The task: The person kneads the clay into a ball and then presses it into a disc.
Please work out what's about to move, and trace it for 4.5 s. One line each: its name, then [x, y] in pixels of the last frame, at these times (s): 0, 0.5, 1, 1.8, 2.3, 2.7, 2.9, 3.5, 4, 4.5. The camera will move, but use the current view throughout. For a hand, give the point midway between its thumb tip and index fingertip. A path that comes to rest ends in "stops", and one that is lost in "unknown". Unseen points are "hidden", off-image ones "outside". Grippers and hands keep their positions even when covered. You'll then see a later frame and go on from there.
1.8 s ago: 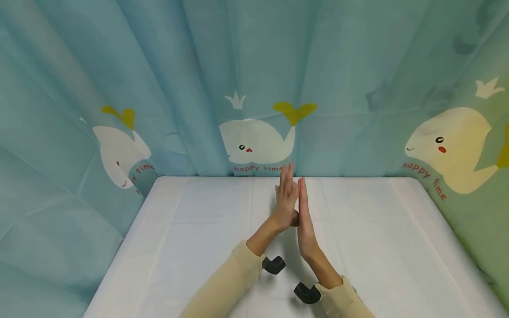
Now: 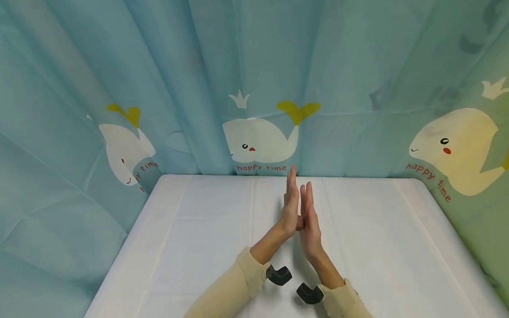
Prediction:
left hand: [293, 175] [296, 182] [295, 180] [299, 183] [294, 180] [287, 168] [295, 179] [292, 180] [288, 174] [291, 180]
right hand: [311, 192] [313, 183] [306, 188] [317, 180] [309, 180] [305, 191] [312, 180] [308, 184] [303, 192] [307, 183]

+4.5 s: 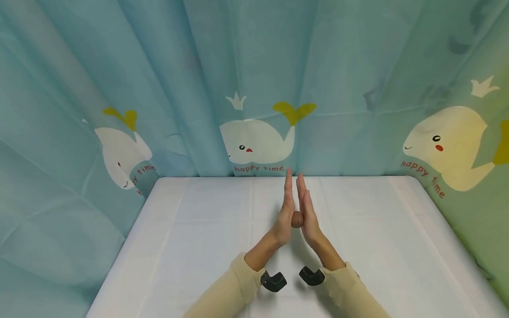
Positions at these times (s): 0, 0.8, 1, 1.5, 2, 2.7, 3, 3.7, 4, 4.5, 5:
brown clay ball: [297, 219] [300, 223] [309, 224] [305, 222] [293, 223] [303, 225] [305, 222] [302, 226] [307, 227] [301, 227] [298, 226]
left hand: [288, 179] [297, 175] [306, 184] [298, 182] [287, 169] [296, 181] [295, 179] [296, 178] [302, 186] [297, 182] [294, 175]
right hand: [305, 183] [308, 190] [321, 180] [314, 180] [306, 194] [314, 184] [315, 183] [311, 190] [318, 181] [313, 187] [311, 192]

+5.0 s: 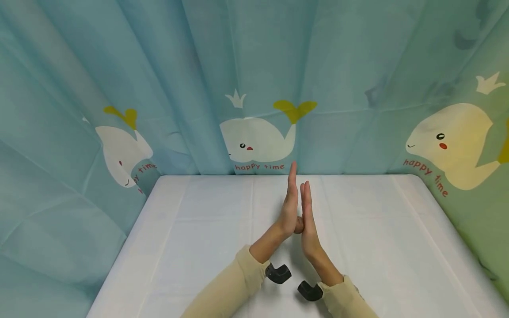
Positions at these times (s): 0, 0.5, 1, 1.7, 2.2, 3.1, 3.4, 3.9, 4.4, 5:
brown clay ball: [298, 225] [305, 223] [306, 224] [309, 224] [300, 222] [307, 217] [298, 218] [303, 213] [307, 210] [309, 211]
left hand: [294, 174] [297, 181] [299, 184] [301, 186] [296, 176] [298, 183] [292, 171] [291, 173] [297, 173] [296, 175]
right hand: [311, 191] [318, 181] [315, 178] [322, 174] [312, 187] [322, 171] [307, 186] [312, 177] [314, 174] [318, 170]

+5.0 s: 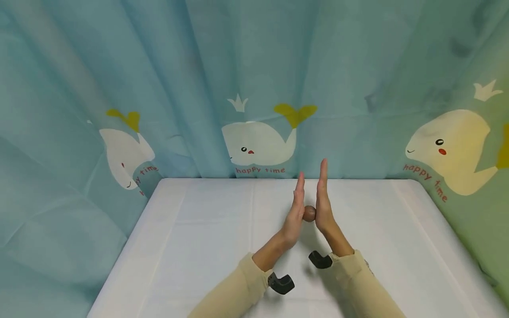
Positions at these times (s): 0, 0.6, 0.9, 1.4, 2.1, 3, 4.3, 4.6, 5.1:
brown clay ball: [309, 214] [303, 213] [295, 215] [303, 216] [301, 219] [306, 219] [301, 214] [294, 217] [302, 216]
left hand: [296, 178] [289, 180] [288, 172] [299, 174] [294, 174] [296, 185] [294, 183] [288, 174] [294, 179]
right hand: [318, 173] [310, 173] [302, 186] [312, 183] [312, 191] [316, 178] [310, 174] [305, 186] [310, 178]

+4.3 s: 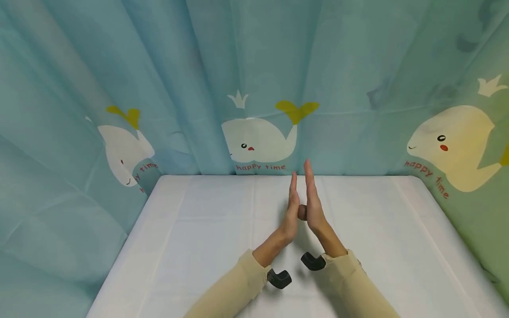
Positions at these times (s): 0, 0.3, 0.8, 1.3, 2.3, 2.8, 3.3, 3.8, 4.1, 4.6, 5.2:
brown clay ball: [302, 212] [295, 214] [303, 214] [300, 216] [298, 213] [292, 215] [293, 213] [300, 215] [295, 217] [296, 218] [301, 216]
left hand: [294, 181] [289, 172] [295, 177] [295, 180] [291, 176] [283, 172] [284, 167] [296, 176] [290, 174] [287, 183] [291, 181]
right hand: [311, 172] [306, 183] [311, 176] [309, 174] [308, 172] [298, 180] [304, 181] [311, 175] [305, 181] [299, 175] [310, 171]

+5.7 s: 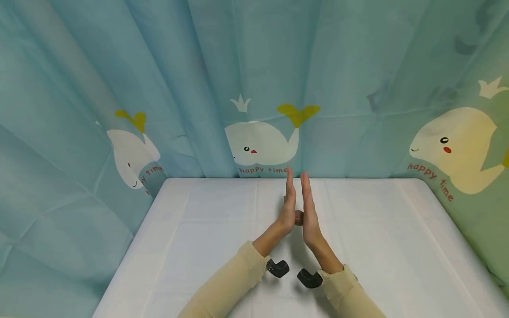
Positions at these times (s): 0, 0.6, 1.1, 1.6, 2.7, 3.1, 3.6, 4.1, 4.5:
left hand: [290, 175] [288, 168] [294, 181] [295, 178] [293, 182] [292, 176] [292, 174] [294, 173] [299, 182]
right hand: [308, 182] [307, 184] [318, 172] [313, 179] [319, 173] [306, 185] [308, 187] [313, 183] [318, 176]

